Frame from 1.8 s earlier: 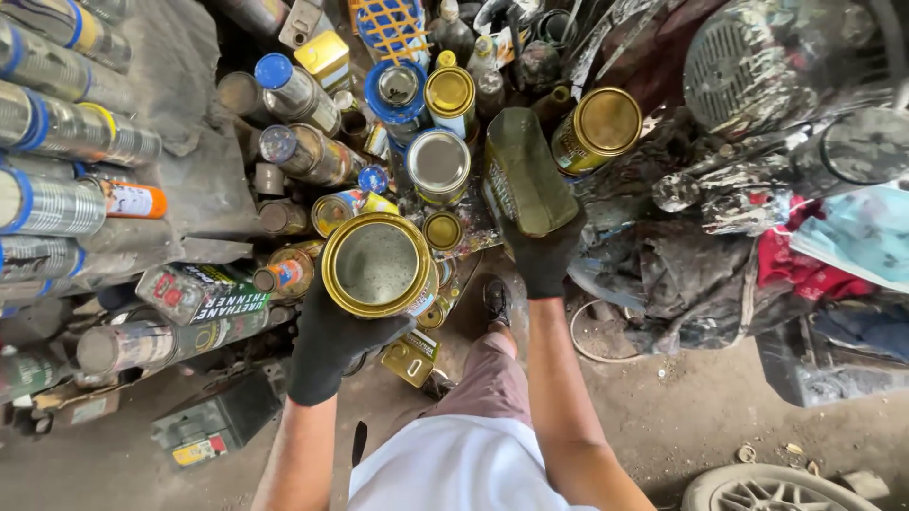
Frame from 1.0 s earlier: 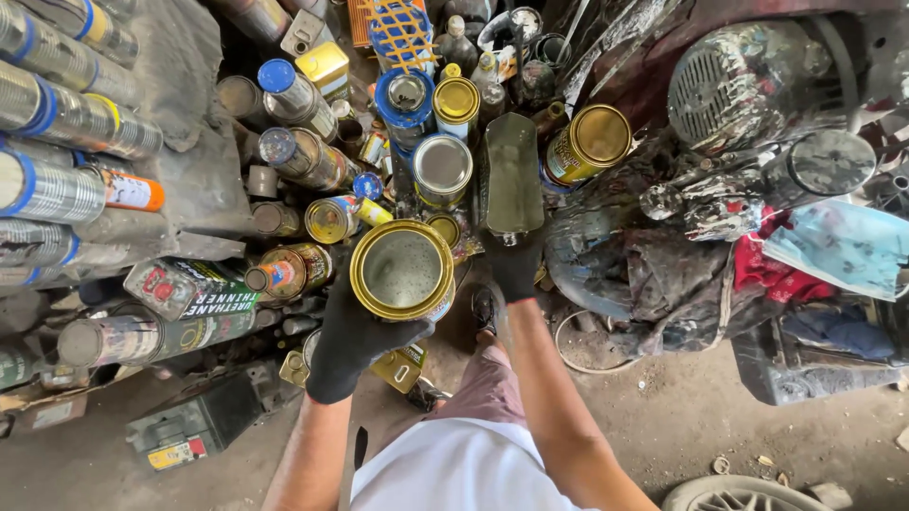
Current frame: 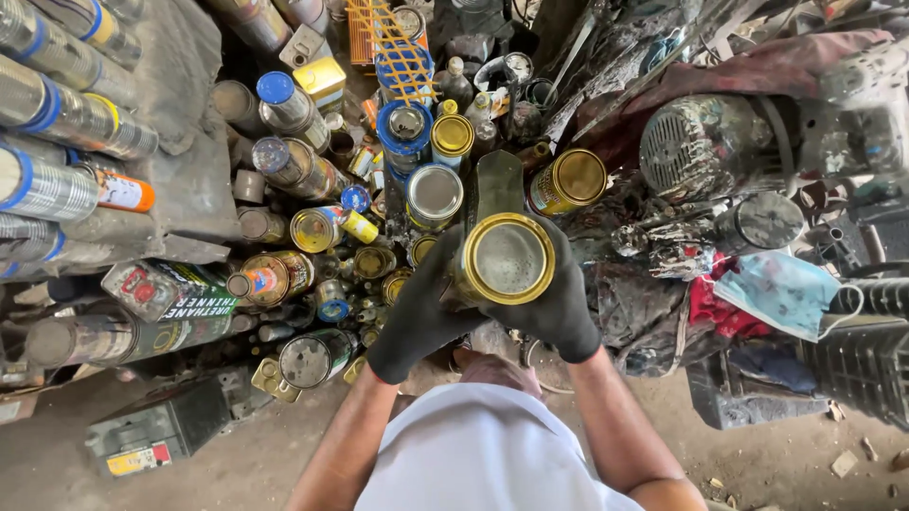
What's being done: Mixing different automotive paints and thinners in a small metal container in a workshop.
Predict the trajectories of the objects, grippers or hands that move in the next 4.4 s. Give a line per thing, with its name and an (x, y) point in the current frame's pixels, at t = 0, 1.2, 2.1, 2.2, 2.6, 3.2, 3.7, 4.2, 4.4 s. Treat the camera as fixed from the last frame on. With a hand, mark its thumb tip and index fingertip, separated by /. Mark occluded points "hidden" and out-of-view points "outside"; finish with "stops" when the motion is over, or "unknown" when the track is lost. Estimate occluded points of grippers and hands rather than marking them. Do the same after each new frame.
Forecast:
large gold-rimmed can with light blue label: (504, 261) (508, 223) (500, 235) (497, 231) (472, 214) (461, 202) (459, 196) (460, 213) (470, 223)
left hand: (494, 316)/(460, 228) (379, 301)/(359, 271) (378, 325)/(360, 300) (385, 326)/(367, 301) (396, 332)/(376, 307) (392, 326)/(374, 303) (395, 321)/(377, 298) (399, 321)/(383, 298) (403, 324)/(387, 301)
right hand: (480, 300)/(529, 218) (487, 266)/(527, 179) (482, 282)/(518, 189) (474, 279)/(510, 182) (449, 267)/(502, 152) (444, 267)/(511, 144) (444, 260)/(504, 134) (443, 270)/(485, 149) (455, 274)/(491, 168)

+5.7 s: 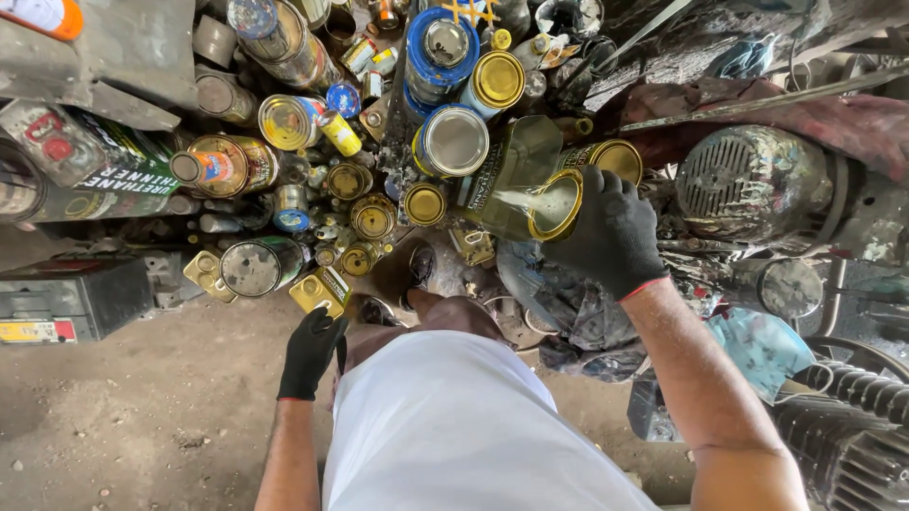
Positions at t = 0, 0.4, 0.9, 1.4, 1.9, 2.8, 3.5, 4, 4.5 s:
large gold-rimmed can with light blue label: (565, 204) (554, 207) (539, 194) (536, 171) (544, 175) hidden hidden (490, 173) (469, 288)
left hand: (343, 322)/(326, 309) (329, 339)/(308, 330) (316, 369)/(303, 364) (302, 414)/(291, 412) (289, 413)/(282, 410) (304, 421)/(293, 422) (343, 437)/(350, 444) (272, 403)/(273, 402) (320, 340)/(316, 323)
right hand: (546, 235)/(579, 174) (539, 244)/(564, 179) (525, 230)/(537, 169) (515, 217)/(504, 158) (515, 212)/(505, 149) (433, 230)/(403, 214) (318, 139)/(284, 124) (459, 207)/(444, 145) (441, 317)/(492, 249)

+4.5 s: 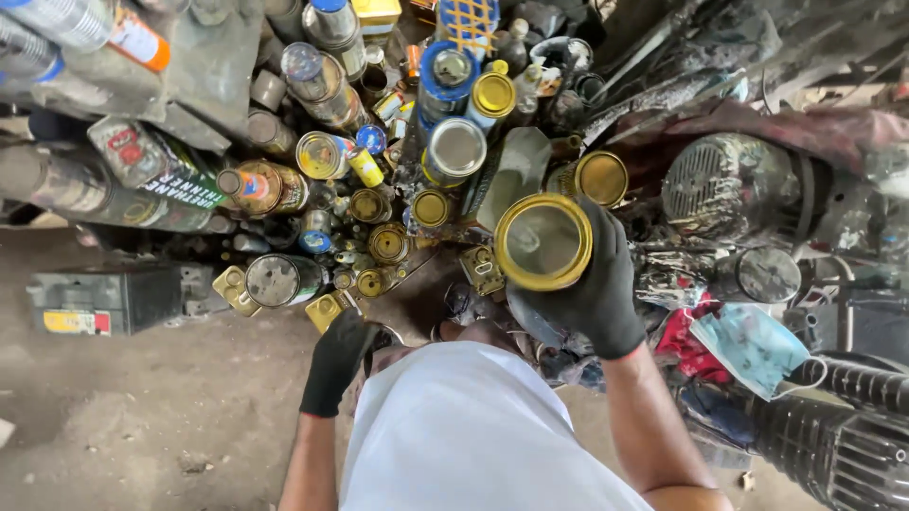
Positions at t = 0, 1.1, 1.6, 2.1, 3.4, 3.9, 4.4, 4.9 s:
large gold-rimmed can with light blue label: (545, 243) (588, 169) (541, 171) (538, 173) (405, 248) (354, 242) (341, 255) (306, 258)
large gold lid with silver underside: (456, 146) (456, 146) (456, 146) (456, 146) (456, 146) (433, 148) (420, 149) (311, 252)
left hand: (367, 339)/(366, 321) (336, 336)/(319, 324) (327, 423)/(329, 432) (302, 386)/(299, 386) (376, 274)/(372, 214) (330, 266)/(312, 227) (316, 273)/(307, 242) (278, 270)/(299, 238)
right hand: (516, 274)/(569, 205) (547, 194)/(558, 115) (518, 204)/(502, 152) (508, 209)/(497, 144) (403, 290)/(439, 207) (450, 157)/(420, 108) (420, 175)/(388, 116) (306, 310)/(271, 225)

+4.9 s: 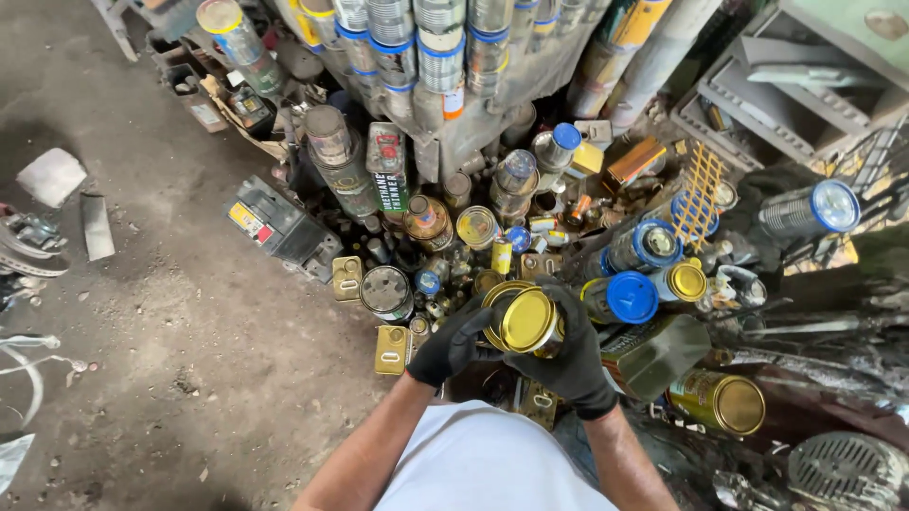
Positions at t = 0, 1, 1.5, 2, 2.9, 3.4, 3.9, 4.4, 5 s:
large gold-rimmed can with light blue label: (503, 315) (458, 300) (431, 92) outside hidden hidden hidden hidden hidden
large gold lid with silver underside: (527, 319) (473, 314) (415, 76) outside hidden hidden hidden hidden hidden
left hand: (483, 311)/(503, 297) (445, 308)/(448, 257) (395, 83)/(429, 85) outside (605, 191)/(605, 169) (627, 262)/(638, 223) (670, 333)/(702, 300) (672, 322)/(710, 286) (684, 307)/(718, 276)
right hand: (507, 360)/(542, 291) (466, 314)/(476, 262) (508, 348)/(524, 317) outside (576, 464)/(592, 456) (572, 455)/(585, 450) (598, 430)/(608, 413) (761, 368)/(769, 355) (681, 351)/(685, 356)

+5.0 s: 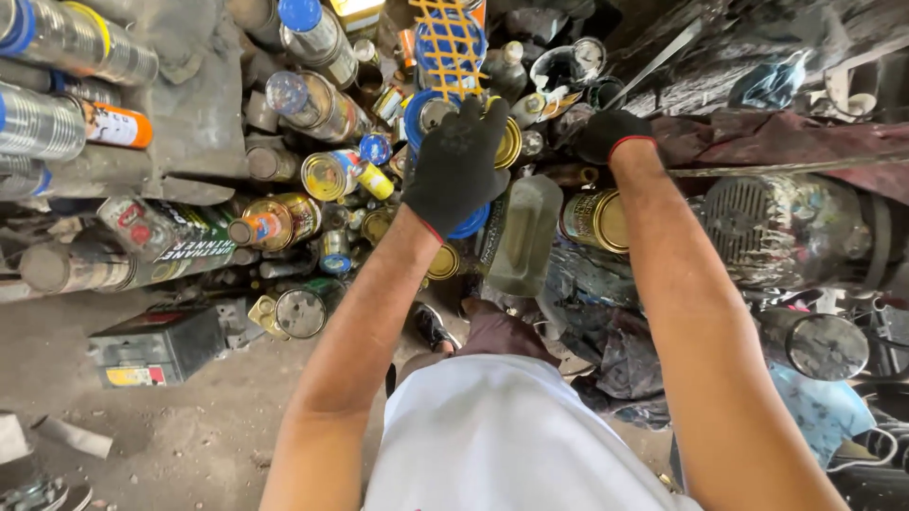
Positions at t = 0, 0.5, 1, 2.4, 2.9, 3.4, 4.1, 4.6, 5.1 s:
small gold-rimmed can: (442, 263) (442, 263) (442, 263) (433, 275) (433, 273) (432, 285) (493, 352) (538, 341) (542, 303)
small gold lid: (442, 261) (442, 261) (442, 261) (434, 275) (433, 273) (432, 285) (472, 381) (409, 355) (368, 358)
small metal prying tool: hidden hidden (612, 212) (448, 306) (454, 294) (470, 317) (504, 367) hidden hidden
left hand: (498, 165)/(500, 105) (507, 186)/(500, 117) (432, 275)/(419, 249) (426, 275)/(435, 249) (435, 282)/(431, 245) (436, 301)/(426, 264) (493, 387)/(474, 333) (431, 360)/(416, 322) (391, 359)/(373, 333)
right hand: (582, 141)/(594, 137) (589, 137)/(597, 137) (619, 236)/(632, 214) (458, 310)/(461, 293) (447, 302)/(454, 287) (421, 290)/(443, 259) (477, 371)/(511, 327) (523, 352)/(559, 306) (541, 327)/(559, 279)

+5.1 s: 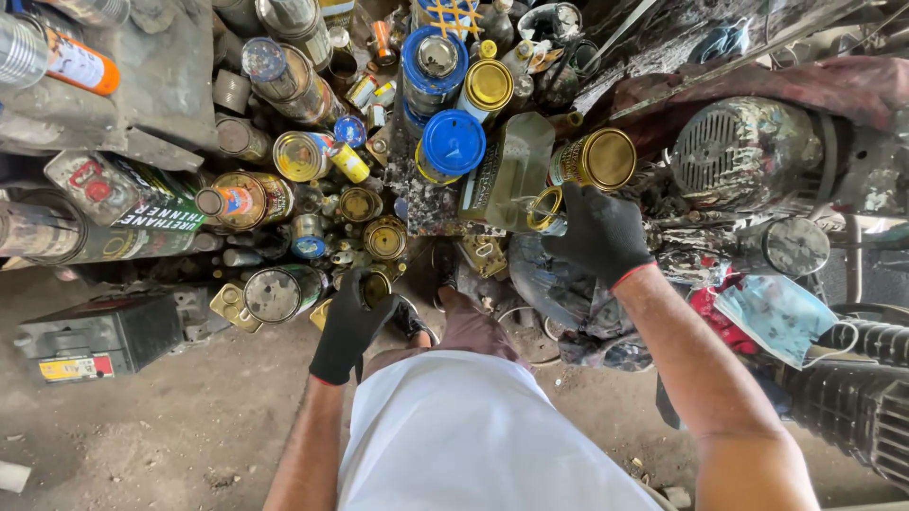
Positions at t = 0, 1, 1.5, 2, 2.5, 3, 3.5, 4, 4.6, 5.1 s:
small gold-rimmed can: (550, 212) (556, 181) (553, 178) (547, 181) (546, 250) (465, 317) (429, 328) (394, 318) (411, 302) (486, 273)
small gold lid: (375, 290) (381, 289) (386, 285) (403, 284) (428, 278) (463, 321) (426, 325) (392, 331) (412, 311) (485, 284)
small metal prying tool: hidden hidden hidden hidden hidden (491, 333) (454, 339) (426, 296) (431, 257) (512, 233)
left hand: (395, 298)/(374, 273) (399, 297)/(378, 269) (404, 294)/(384, 268) (419, 298)/(398, 264) (441, 302)/(424, 253) (476, 360)/(460, 289) (440, 358)/(420, 295) (390, 346)/(376, 260) (405, 311)/(399, 263) (473, 273)/(468, 228)
right hand: (549, 238)/(563, 189) (557, 208)/(576, 166) (555, 205)/(573, 167) (554, 205)/(568, 167) (524, 276)/(556, 213) (465, 346)/(477, 277) (423, 351)/(440, 288) (406, 353)/(405, 274) (413, 303)/(409, 261) (499, 277)/(495, 228)

